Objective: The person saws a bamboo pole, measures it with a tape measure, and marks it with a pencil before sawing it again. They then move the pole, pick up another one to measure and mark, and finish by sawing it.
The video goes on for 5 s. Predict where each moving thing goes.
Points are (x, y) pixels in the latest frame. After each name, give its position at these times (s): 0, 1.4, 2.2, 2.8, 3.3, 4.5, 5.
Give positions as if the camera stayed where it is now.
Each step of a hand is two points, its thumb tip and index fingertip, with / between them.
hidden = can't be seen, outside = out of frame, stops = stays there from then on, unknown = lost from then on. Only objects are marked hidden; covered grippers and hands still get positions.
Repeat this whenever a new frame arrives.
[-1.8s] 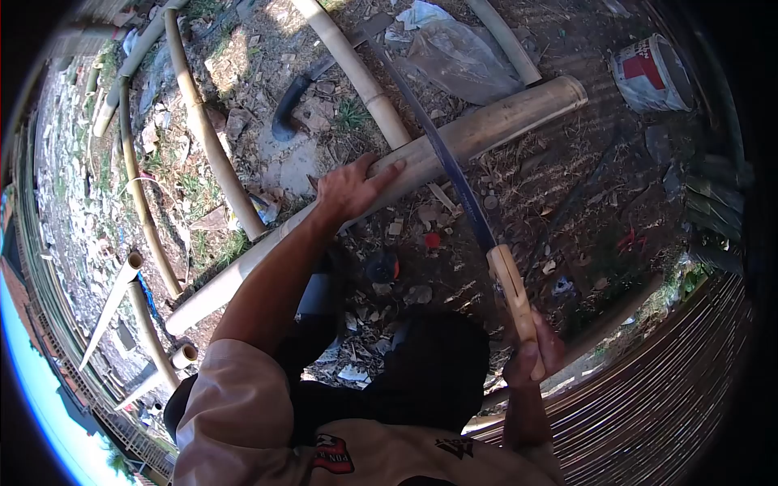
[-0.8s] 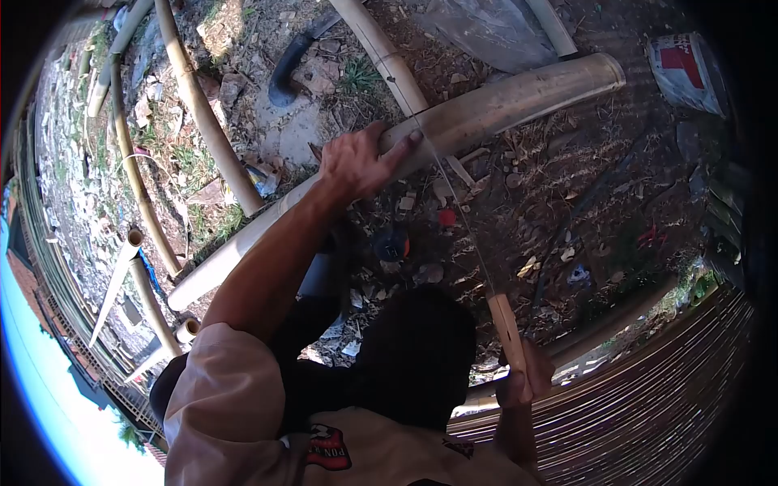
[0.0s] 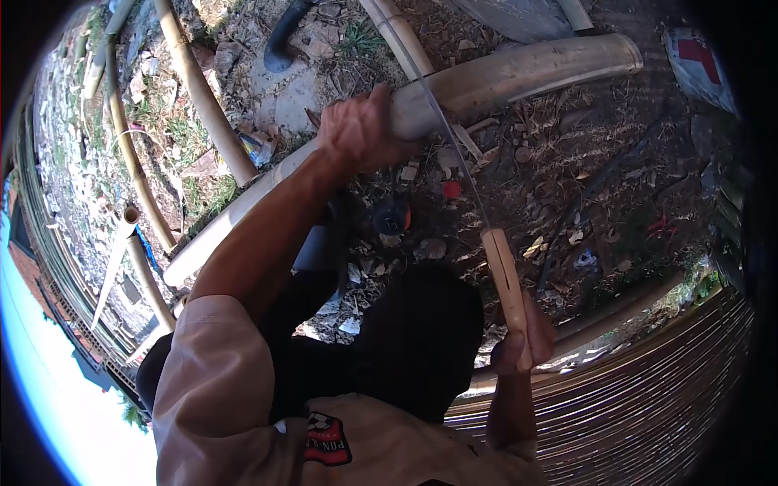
hand saw with wooden handle: (472, 188) (483, 143) (596, 200) (606, 196) stops
thick bamboo pole: (383, 119) (378, 123) (313, 169) (383, 126) (393, 121) (378, 119) (374, 123)
left hand: (414, 146)/(384, 96) (415, 150)/(384, 99) (385, 145)/(384, 107) (362, 170)/(347, 112) (377, 164)/(360, 110) (372, 162)/(349, 108) (377, 165)/(347, 106)
right hand: (520, 337)/(519, 290) (554, 304)/(554, 251) (545, 284)/(552, 240) (409, 208)/(425, 159) (435, 216)/(450, 161) (432, 220)/(450, 163) (413, 214)/(434, 155)

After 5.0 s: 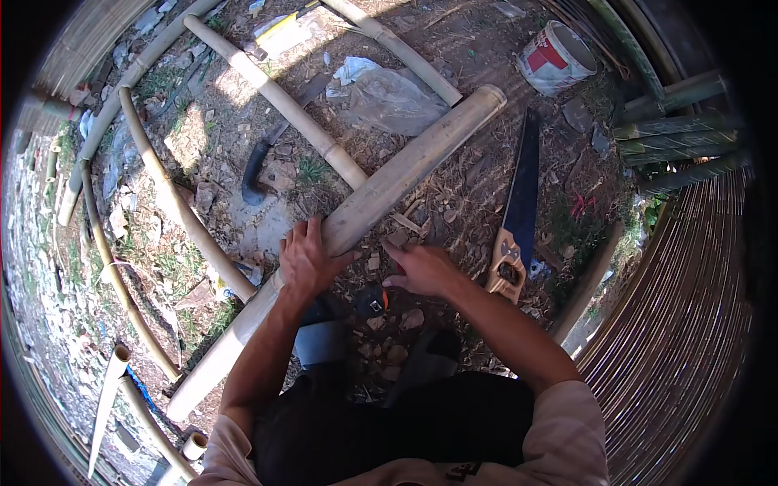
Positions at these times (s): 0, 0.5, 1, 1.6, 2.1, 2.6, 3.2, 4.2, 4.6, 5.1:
thick bamboo pole: (338, 231) (318, 265) stops
black and orange tape measure: (372, 303) (372, 303) (371, 302) (372, 298) (362, 301) (307, 308) (255, 330) (244, 329) stops
left hand: (352, 257)/(319, 219) (342, 217)/(325, 192) outside (382, 323)/(375, 258) (375, 338)/(362, 261) (317, 304)/(319, 302) (263, 321)/(261, 331) (247, 322)/(242, 328) stops
right hand: (388, 286)/(388, 239) (374, 277)/(382, 227) (383, 312)/(368, 267) (382, 321)/(375, 283) (367, 322)/(350, 287) (363, 266)/(362, 253) (374, 192)/(376, 189) (374, 192)/(377, 187) (372, 195)/(377, 188) (258, 296)/(268, 289)

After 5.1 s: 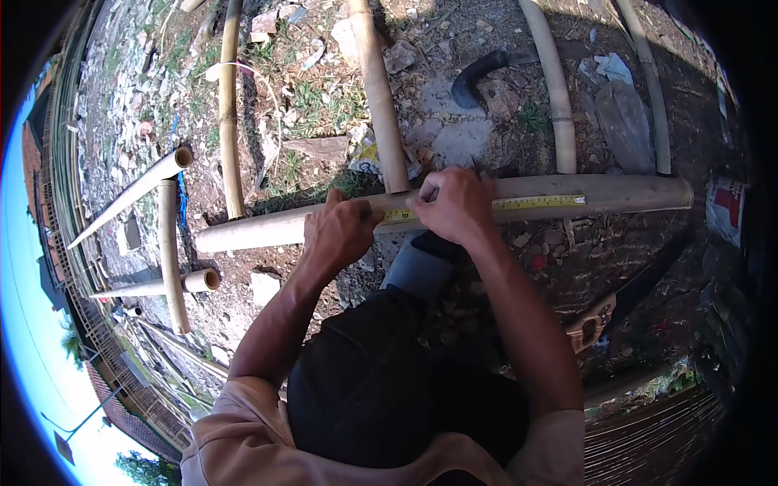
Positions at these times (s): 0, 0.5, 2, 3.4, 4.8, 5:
thick bamboo pole: (450, 204) (450, 204) (450, 204) (483, 197) (527, 195) (526, 197)
black and orange tape measure: (362, 220) (364, 221) (447, 270) (497, 274) stops
left hand: (379, 217)/(365, 215) (378, 216)/(369, 213) (456, 279)/(457, 268) (400, 216)/(384, 199) (514, 211)/(481, 192) (516, 212)/(483, 195)
right hand: (415, 201)/(431, 200) (412, 203)/(423, 200) (415, 207)/(423, 200) (444, 244)/(445, 200) (569, 335)/(594, 327) (573, 331)/(592, 322)

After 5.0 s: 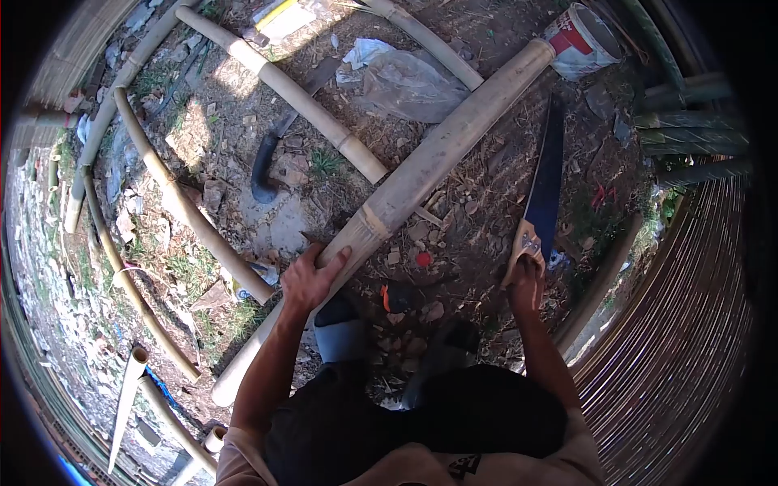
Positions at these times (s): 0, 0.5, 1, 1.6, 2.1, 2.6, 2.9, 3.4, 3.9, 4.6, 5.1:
hand saw with wooden handle: (542, 204) (542, 204) (482, 258) (415, 317) (416, 318) (444, 341) (411, 305) (442, 329) (389, 260) (504, 271) (508, 263)
thick bamboo pole: (379, 216) (382, 217) (379, 214) (372, 214) (373, 220) (376, 219) (376, 219) (380, 220) (374, 216) (368, 226) (364, 232)
left hand: (348, 252)/(326, 254) (346, 252)/(325, 251) (348, 255)/(324, 255) (345, 254)/(322, 250) (346, 256)/(325, 253) (355, 270)/(324, 253) (354, 282)/(325, 253) (353, 280)/(323, 248) (356, 280)/(323, 251) (356, 279)/(324, 252) (347, 291)/(315, 251)
right hand: (513, 278)/(524, 256) (513, 275)/(525, 258) (532, 379)/(517, 372) (487, 404)/(483, 388) (479, 398)/(474, 379) (499, 411)/(494, 399) (473, 383)/(473, 371) (501, 408)/(493, 392) (458, 374)/(450, 360) (467, 350)/(475, 344) (415, 351)/(426, 310)

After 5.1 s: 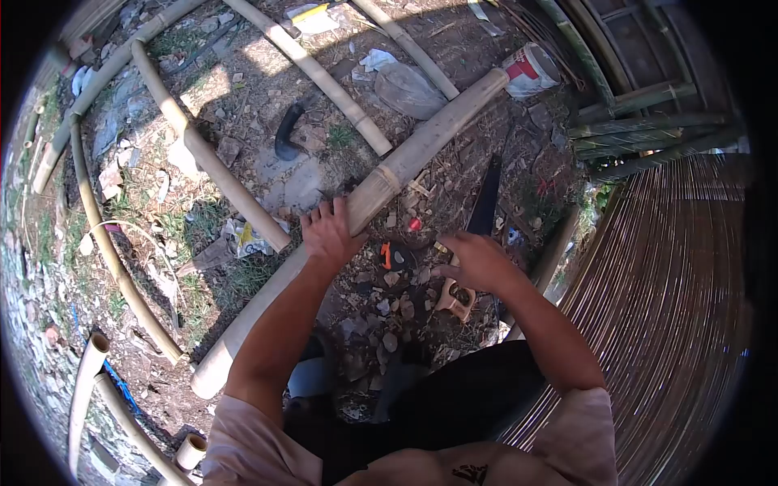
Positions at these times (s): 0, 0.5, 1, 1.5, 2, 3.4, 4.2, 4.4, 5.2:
thick bamboo pole: (365, 200) (333, 244) (333, 244) (333, 244) (333, 244) (333, 244) (333, 244) (333, 244) (326, 251)
black and orange tape measure: (395, 256) (390, 257) (347, 303) (288, 325) (254, 320) (222, 364) (230, 369) (265, 385) (264, 369)
left hand: (363, 237)/(337, 199) (357, 283)/(349, 266) (371, 327)/(347, 278) (301, 323)/(296, 316) (262, 312)/(259, 317) (225, 356)/(220, 359) (231, 361)/(226, 363) (272, 377)/(265, 375) (254, 317)/(235, 307)
right hand: (439, 270)/(443, 235) (385, 272)/(387, 235) (343, 314)/(343, 288) (354, 268)/(356, 263) (371, 195)/(375, 195) (283, 281)/(291, 276) (266, 304)/(274, 295) stops

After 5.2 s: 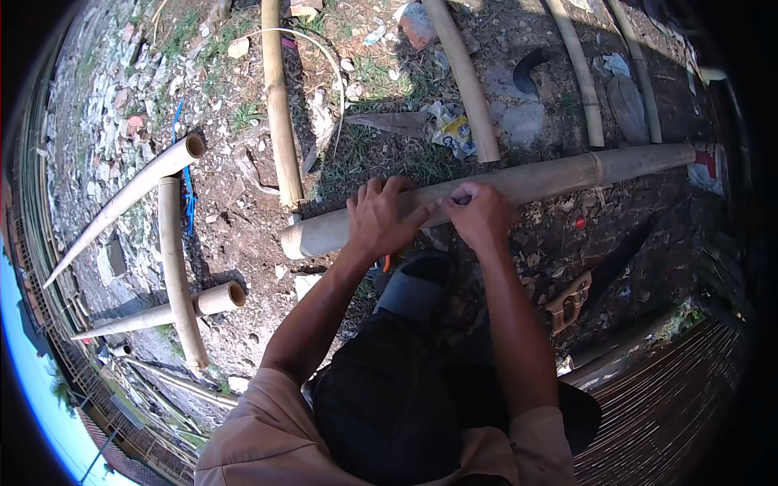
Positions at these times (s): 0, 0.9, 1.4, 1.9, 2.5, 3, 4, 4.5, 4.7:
hand saw with wooden handle: (604, 272) (604, 274) (600, 277) (614, 282) (525, 289) (477, 296) (460, 305) (465, 326) (455, 330)
thick bamboo pole: (486, 192) (514, 181) (509, 184) (505, 181) (503, 176) (491, 172) (489, 175) (485, 188) (482, 186)
left hand: (427, 207)/(405, 185) (433, 206)/(419, 183) (433, 206)/(423, 183) (434, 207)/(421, 185) (433, 208)/(418, 186) (434, 209)/(414, 188) (429, 216)/(413, 190) (429, 231)/(423, 190) (413, 233)/(414, 190)
right hand: (440, 202)/(455, 201) (547, 289)/(578, 287) (550, 311)/(576, 288) (588, 313)/(606, 314) (551, 426)/(544, 396) (511, 416)/(516, 379) (497, 406)/(495, 379) (500, 437)/(488, 421) (484, 444)/(483, 418)

